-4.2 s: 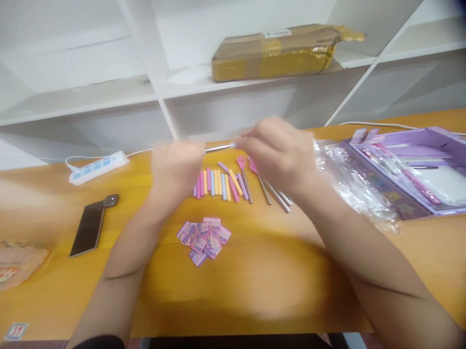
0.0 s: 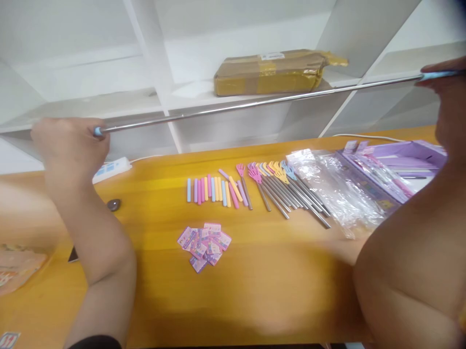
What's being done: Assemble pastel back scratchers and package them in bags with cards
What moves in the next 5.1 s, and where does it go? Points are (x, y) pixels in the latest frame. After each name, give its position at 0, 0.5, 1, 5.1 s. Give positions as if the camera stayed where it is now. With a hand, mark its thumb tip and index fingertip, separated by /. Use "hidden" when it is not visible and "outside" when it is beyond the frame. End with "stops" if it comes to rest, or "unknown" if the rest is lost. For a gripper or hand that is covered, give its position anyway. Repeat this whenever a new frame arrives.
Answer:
blue telescopic back scratcher: (258, 103) (213, 157) (215, 161) (221, 123)
left hand: (94, 133)/(98, 146) (191, 164)/(196, 170) (193, 165)/(194, 172) (150, 146)/(156, 153)

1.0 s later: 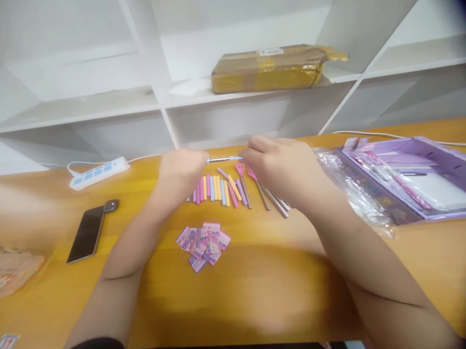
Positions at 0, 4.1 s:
blue telescopic back scratcher: (213, 160) (218, 121)
left hand: (190, 165)/(192, 172) (147, 145)/(153, 153)
right hand: (260, 158)/(257, 170) (313, 110)/(305, 106)

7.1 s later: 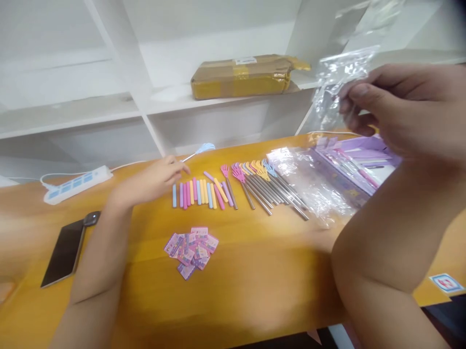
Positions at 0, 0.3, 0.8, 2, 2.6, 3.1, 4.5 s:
blue telescopic back scratcher: (184, 161) (219, 163) (214, 151) (228, 178) (226, 169) (227, 161) (163, 143)
clear plastic bag: (342, 85) (259, 109) (195, 114) (97, 121) (99, 121) (95, 95) (140, 134)
left hand: (184, 175)/(189, 174) (219, 186)/(226, 190) (232, 173)/(227, 183) (158, 124)/(161, 142) (175, 135)/(178, 142) (195, 151)/(184, 142) (204, 153)/(200, 152)
right hand: (338, 91)/(339, 107) (264, 110)/(267, 125) (265, 105)/(269, 91) (231, 186)/(250, 199) (222, 172)/(243, 186) (223, 163)/(221, 151) (219, 164)/(228, 172)

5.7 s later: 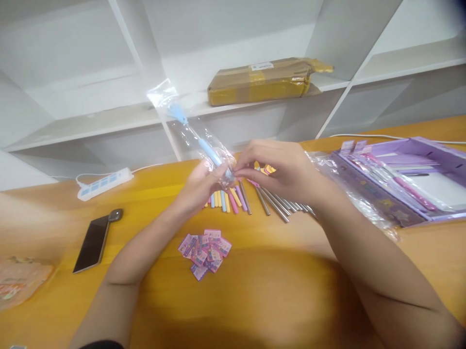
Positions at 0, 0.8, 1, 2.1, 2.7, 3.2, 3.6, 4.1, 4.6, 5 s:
blue telescopic back scratcher: (199, 140) (210, 188) (212, 218) (225, 220) (232, 232) (219, 271) (230, 298) (232, 297) stops
clear plastic bag: (194, 136) (206, 181) (207, 209) (223, 216) (230, 223) (218, 266) (229, 290) (232, 290) stops
left hand: (232, 163)/(231, 158) (239, 226)/(235, 220) (237, 252)/(224, 258) (234, 255)/(220, 266) (239, 276)/(239, 274) (203, 209)/(201, 210) (218, 234)/(222, 229) (220, 231)/(224, 228) (221, 236)/(228, 228) (220, 238)/(231, 227)
right hand: (236, 175)/(238, 178) (228, 219)/(239, 225) (229, 244)/(235, 254) (237, 253)/(240, 262) (237, 261)/(241, 258) (227, 294)/(239, 292) (226, 248)/(225, 241) (232, 239)/(228, 225) (238, 241)/(231, 228) (240, 241)/(234, 226)

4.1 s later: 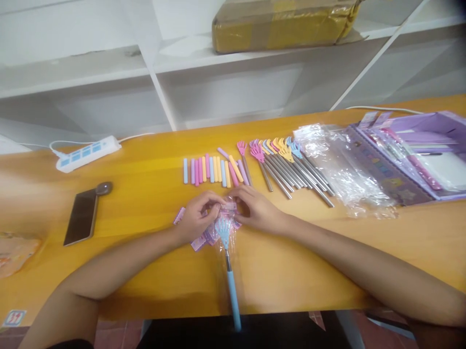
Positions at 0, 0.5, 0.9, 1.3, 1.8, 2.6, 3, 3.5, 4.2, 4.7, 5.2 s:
blue telescopic back scratcher: (229, 269) (230, 269) (232, 268) (232, 268) (232, 269) (233, 270) (235, 269) (236, 268) stops
small pink printed card: hidden hidden hidden (238, 212) (244, 224) (235, 214) (243, 189) (243, 190) (236, 196) (233, 201) (234, 201)
left hand: (218, 207)/(224, 204) (220, 212)/(227, 204) (219, 213)/(230, 203) (218, 213)/(231, 202) (217, 215)/(230, 201) (223, 217)/(231, 197) (224, 219)/(235, 202) (226, 219)/(237, 194) (223, 220)/(232, 191) stops
right hand: (230, 214)/(227, 201) (236, 216)/(230, 204) (238, 216)/(233, 202) (241, 213)/(242, 212) (242, 217)/(233, 214) (241, 215)/(236, 215) (244, 195)/(246, 188) (251, 189)/(251, 189) (244, 198)/(241, 193) stops

